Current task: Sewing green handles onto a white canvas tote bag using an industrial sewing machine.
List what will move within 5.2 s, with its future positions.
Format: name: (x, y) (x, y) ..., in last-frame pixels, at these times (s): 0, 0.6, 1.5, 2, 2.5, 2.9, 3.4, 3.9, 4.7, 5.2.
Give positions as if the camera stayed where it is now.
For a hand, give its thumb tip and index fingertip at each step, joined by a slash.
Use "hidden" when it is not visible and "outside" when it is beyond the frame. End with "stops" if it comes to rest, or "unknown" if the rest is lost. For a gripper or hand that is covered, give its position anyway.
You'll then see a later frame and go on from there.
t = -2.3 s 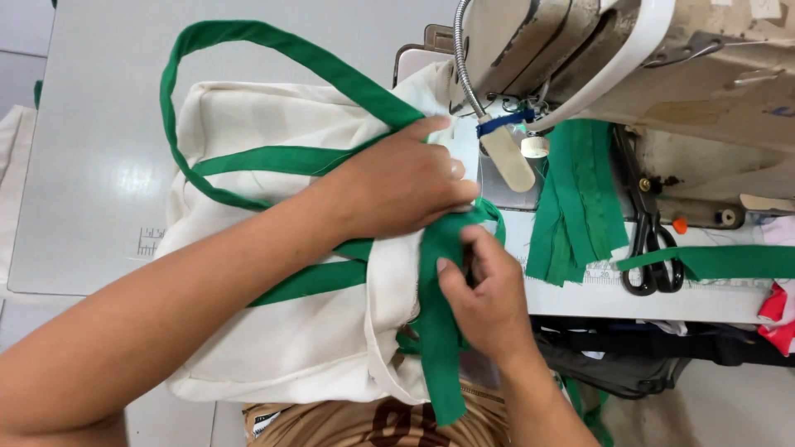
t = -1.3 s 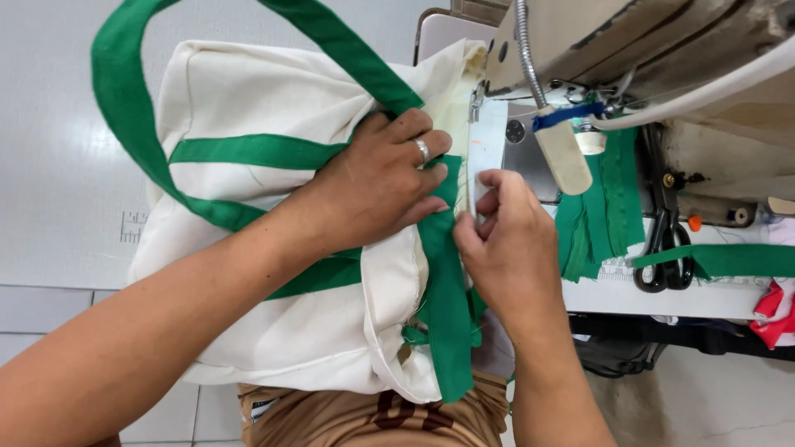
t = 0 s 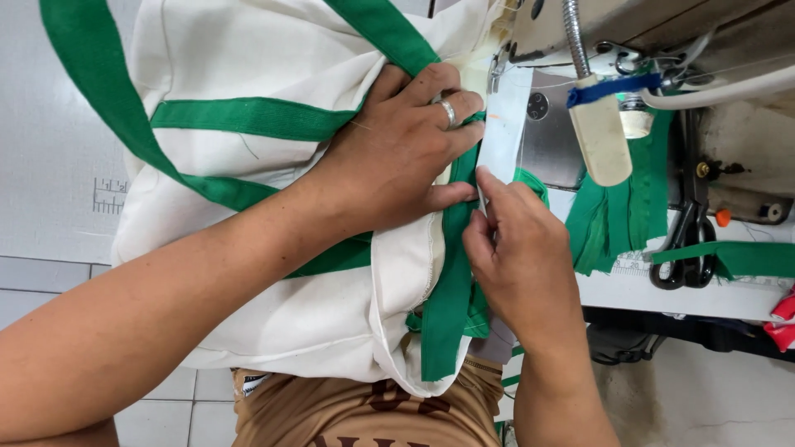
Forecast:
white canvas tote bag with green handles: (298, 186) (288, 183) (297, 173) (296, 162) (299, 152) (301, 148) (294, 139) (295, 125) (296, 106) (294, 179)
short green fabric strip: (453, 255) (458, 251) (456, 250) (458, 242) (467, 225) (468, 221) (465, 210) (468, 195) (473, 175) (475, 158)
left hand: (469, 188)/(471, 130) (471, 192)/(467, 132) (464, 201)/(481, 142) (471, 190)/(490, 127) (477, 168)/(486, 123) (463, 198)/(485, 151) (463, 187)/(488, 143) (468, 173)/(485, 128) (479, 155)/(485, 94) (476, 184)/(482, 94)
right hand: (481, 214)/(477, 169) (491, 217)/(482, 183) (483, 220)/(474, 180) (487, 210)/(478, 170) (491, 199)/(485, 161) (492, 194)/(482, 172) (491, 173)/(501, 138) (493, 162)/(503, 111) (500, 149)/(511, 93) (503, 149)/(519, 96)

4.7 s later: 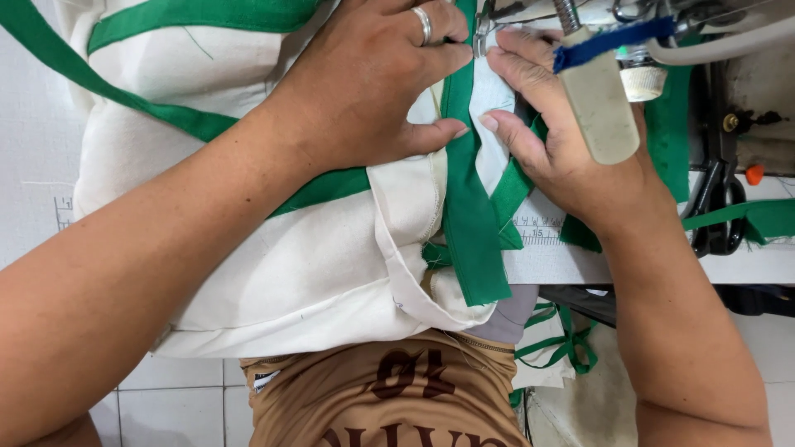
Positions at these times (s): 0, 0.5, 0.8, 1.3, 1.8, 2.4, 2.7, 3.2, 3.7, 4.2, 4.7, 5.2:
white canvas tote bag with green handles: (255, 93) (261, 176) (267, 109) (292, 158) (277, 174) (268, 170) (265, 170) (276, 170) stops
short green fabric strip: (462, 151) (461, 132) (455, 142) (455, 142) (443, 160) (451, 143) (450, 143) (460, 146) (455, 121) (449, 135) (449, 127) (453, 124)
long green fabric strip: (511, 192) (511, 192) (520, 177) (515, 258) (614, 243) stops
left hand: (467, 128)/(467, 56) (462, 164)/(463, 57) (397, 381)/(333, 255) outside/(333, 398) (449, 405)/(373, 328) (416, 223)/(401, 231) (416, 243)/(405, 242) (452, 259)/(460, 259) (445, 227)/(451, 183) (448, 231)/(429, 193) (443, 238)/(454, 181) (448, 235)/(474, 162)
right hand: (490, 119)/(497, 52) (493, 120)/(505, 56) (506, 270)/(485, 260) (483, 390)/(470, 336) (575, 353)/(606, 263) (440, 238)/(482, 227) (470, 219)/(482, 229) (487, 241)/(484, 207) (482, 252)/(466, 213) (473, 254)/(459, 214) (509, 193)/(497, 182) (477, 147)/(479, 109)

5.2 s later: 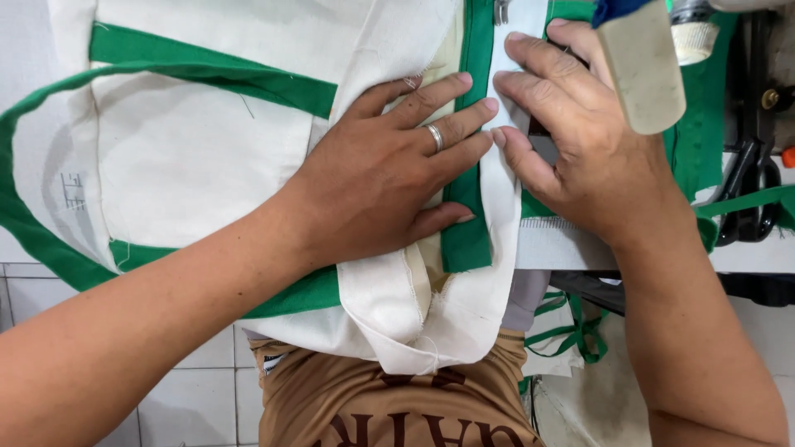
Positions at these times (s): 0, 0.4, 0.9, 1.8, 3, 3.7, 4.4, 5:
white canvas tote bag with green handles: (286, 143) (286, 127) (279, 119) (284, 126) (273, 142) (283, 143) (289, 141) (288, 134)
short green fabric strip: (472, 99) (472, 114) (473, 92) (477, 97) (473, 99) (475, 104) (479, 96) (480, 84)
left hand: (466, 216)/(497, 137) (471, 197)/(497, 125) (437, 223)/(477, 115) (461, 188)/(444, 175) (436, 222)/(431, 238) (435, 248)/(441, 254) (466, 240)/(483, 190) (457, 235)/(486, 178)
right hand: (500, 121)/(503, 79) (510, 120)/(511, 62) (457, 346)/(440, 320) (494, 230)/(509, 222) (491, 256)/(477, 228) (482, 263)/(471, 232) (496, 237)/(503, 246) (493, 177)/(509, 93)

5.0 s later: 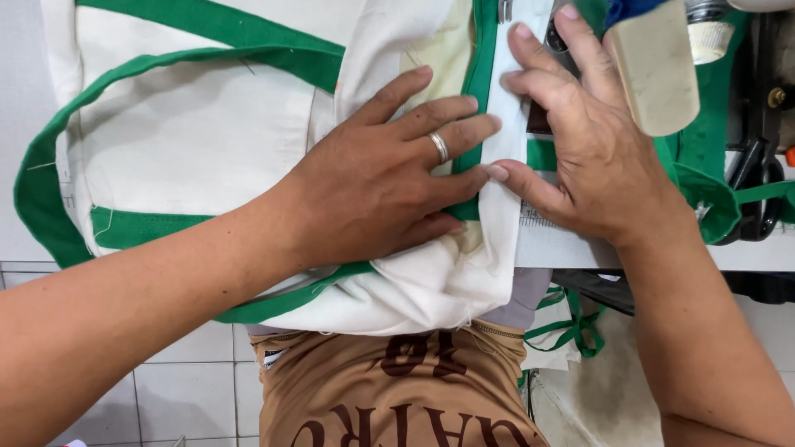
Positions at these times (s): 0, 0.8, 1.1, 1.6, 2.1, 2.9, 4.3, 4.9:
white canvas tote bag with green handles: (283, 124) (279, 101) (275, 91) (267, 64) (266, 61) (246, 39) (277, 80) (266, 24)
short green fabric strip: (479, 75) (479, 41) (483, 28) (482, 24) (481, 24) (475, 19) (508, 36) (502, 47)
left hand: (455, 228)/(484, 171) (460, 188)/(480, 120) (460, 174)/(484, 106) (480, 116)/(468, 114) (467, 125)/(470, 132) (475, 79)/(459, 81) (480, 26)/(471, 43) (482, 52)/(455, 59)
right hand: (492, 169)/(509, 84) (493, 160)/(517, 72) (500, 148)/(517, 59) (501, 158)/(520, 45) (489, 178)/(503, 89) (490, 158)/(506, 88) (509, 54)/(542, 30) (507, 64)/(514, 80)

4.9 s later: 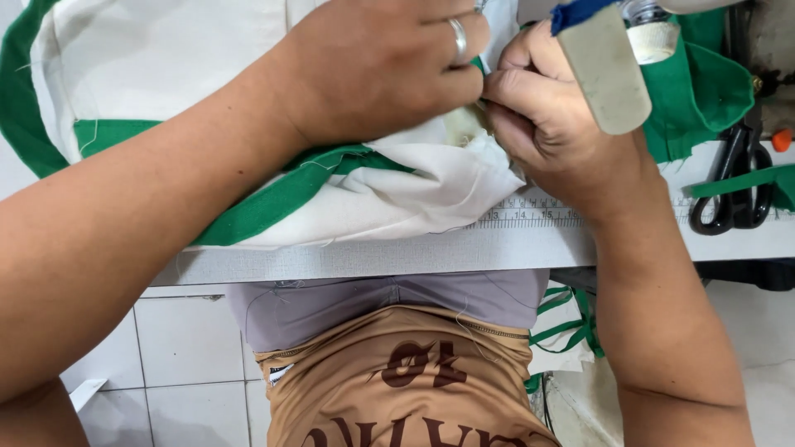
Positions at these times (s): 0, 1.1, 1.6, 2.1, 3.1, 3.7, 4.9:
white canvas tote bag with green handles: (255, 60) (253, 87) (256, 88) (256, 88) (252, 85) (235, 65) (239, 37)
short green fabric strip: (479, 65) (455, 34) (457, 35) (457, 28) (458, 26) (456, 19) outside
left hand: (462, 70)/(436, 79) (446, 147)/(453, 118) (450, 145)/(444, 118) (449, 158)/(451, 121) (455, 168)/(474, 103) (446, 133)/(466, 88) (437, 86)/(466, 73)
right hand: (486, 80)/(493, 94) (483, 135)/(495, 126) (488, 141)/(474, 127) (483, 154)/(469, 144) (477, 151)/(481, 116) (482, 136)/(492, 95) (482, 111)/(487, 69)

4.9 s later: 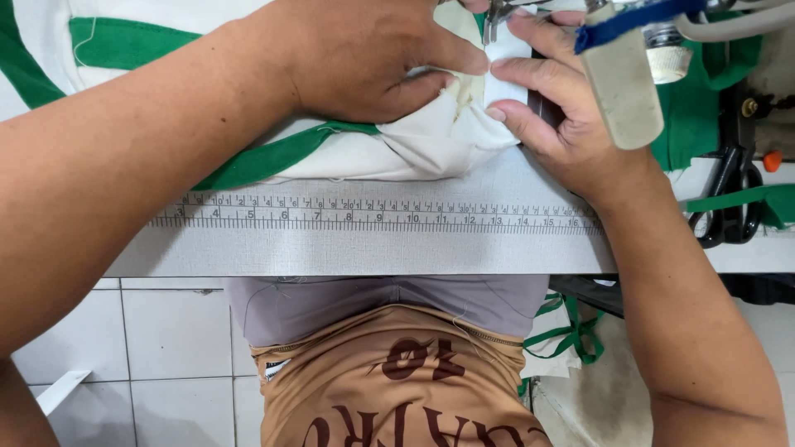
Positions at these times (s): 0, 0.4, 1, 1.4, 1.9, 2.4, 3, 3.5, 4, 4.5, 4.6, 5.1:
white canvas tote bag with green handles: (255, 19) (291, 98) (297, 53) (241, 59) (244, 107) (271, 187) (278, 179) (276, 178) (279, 178) (285, 172) (284, 169) (297, 183)
left hand: (450, 79)/(478, 68) (442, 50)/(486, 53) outside (480, 419)/(428, 373) (427, 251)/(414, 139) (450, 106)/(442, 120) (447, 67)/(440, 103) (459, 68)/(442, 104) (468, 91)/(476, 110) (487, 111)/(479, 118) (462, 101)/(499, 126) (497, 82)/(524, 116)
right hand: (492, 107)/(499, 65) (507, 89)/(505, 45) (532, 222)/(555, 119) (452, 240)/(432, 213) (477, 304)/(449, 283) (444, 235)/(475, 221) (481, 235)/(489, 248) (474, 228)/(487, 247) (494, 236)/(506, 259) (507, 239)/(512, 255) (512, 236)/(519, 254) (513, 230)/(523, 251)

